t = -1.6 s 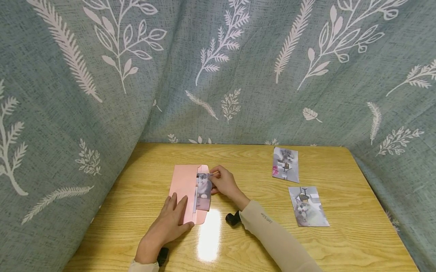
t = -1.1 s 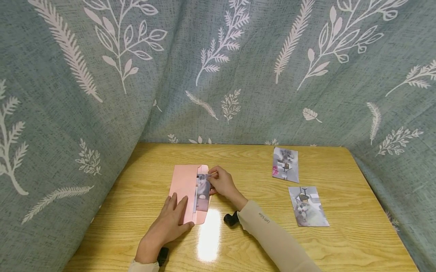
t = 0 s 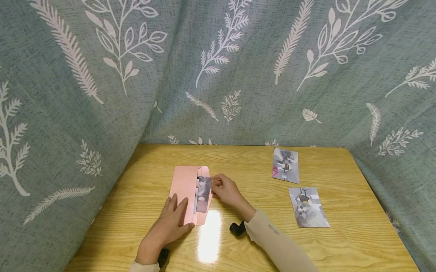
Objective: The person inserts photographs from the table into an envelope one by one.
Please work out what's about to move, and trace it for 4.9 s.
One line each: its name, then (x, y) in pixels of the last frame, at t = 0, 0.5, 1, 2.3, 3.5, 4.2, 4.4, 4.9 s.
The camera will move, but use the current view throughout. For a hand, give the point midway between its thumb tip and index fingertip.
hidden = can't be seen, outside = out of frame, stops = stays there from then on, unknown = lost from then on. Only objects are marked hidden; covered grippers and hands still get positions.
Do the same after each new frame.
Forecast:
right hand: (205, 181) (205, 184) (203, 183) (197, 183) (193, 185) (208, 182) (217, 180) (245, 179)

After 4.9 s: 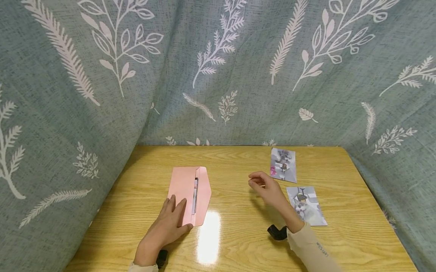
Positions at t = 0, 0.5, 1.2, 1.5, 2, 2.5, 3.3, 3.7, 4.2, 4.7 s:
light gray photograph: (307, 206) (307, 206) (307, 206) (306, 205) (306, 206) (306, 206) (300, 207) (290, 207) (274, 205) (260, 200)
right hand: (243, 179) (273, 180) (300, 184) (304, 187) (302, 190) (305, 191) (302, 189) (293, 189) (277, 187) (264, 182)

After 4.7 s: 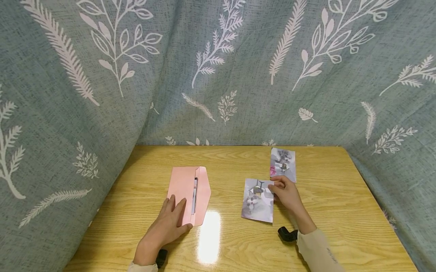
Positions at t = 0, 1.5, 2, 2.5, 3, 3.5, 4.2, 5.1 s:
light gray photograph: (258, 200) (221, 185) (215, 185) (212, 188) (209, 190) (205, 192) (202, 194) (200, 195)
right hand: (263, 182) (229, 169) (222, 168) (217, 170) (214, 173) (208, 174) (202, 175) (198, 177)

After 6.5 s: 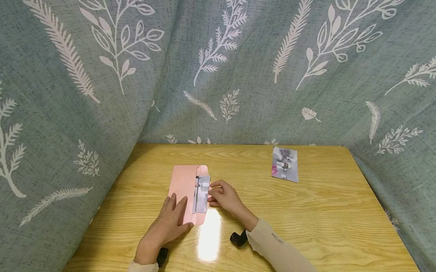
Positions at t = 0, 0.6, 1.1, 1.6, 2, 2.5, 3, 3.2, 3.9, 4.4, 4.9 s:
right hand: (205, 188) (201, 187) (197, 187) (194, 187) (193, 188) (192, 189) (195, 189) (201, 186) (233, 173) (264, 162) (285, 155)

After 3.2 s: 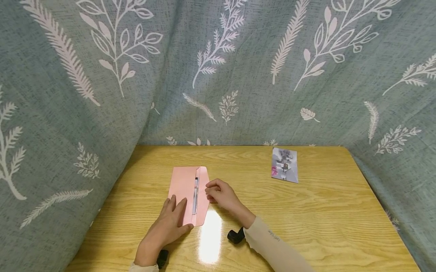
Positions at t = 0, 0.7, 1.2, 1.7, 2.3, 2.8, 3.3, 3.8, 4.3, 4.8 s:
gray photograph with pink patch: (285, 165) (285, 165) (285, 165) (285, 165) (283, 164) (283, 164) (283, 163) (281, 166) (277, 169) (264, 173)
right hand: (201, 187) (233, 174) (263, 163) (284, 155) (286, 154) (286, 155) (292, 153) (292, 154) (288, 157) (274, 158)

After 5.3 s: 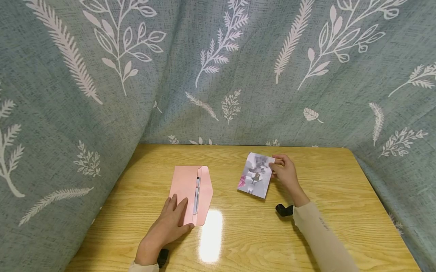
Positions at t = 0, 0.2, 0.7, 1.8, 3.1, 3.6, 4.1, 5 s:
gray photograph with pink patch: (256, 175) (254, 175) (245, 176) (226, 179) (214, 183) (211, 187) (209, 190) (206, 192)
right hand: (265, 159) (262, 159) (253, 160) (235, 162) (223, 165) (219, 167) (215, 170) (209, 173)

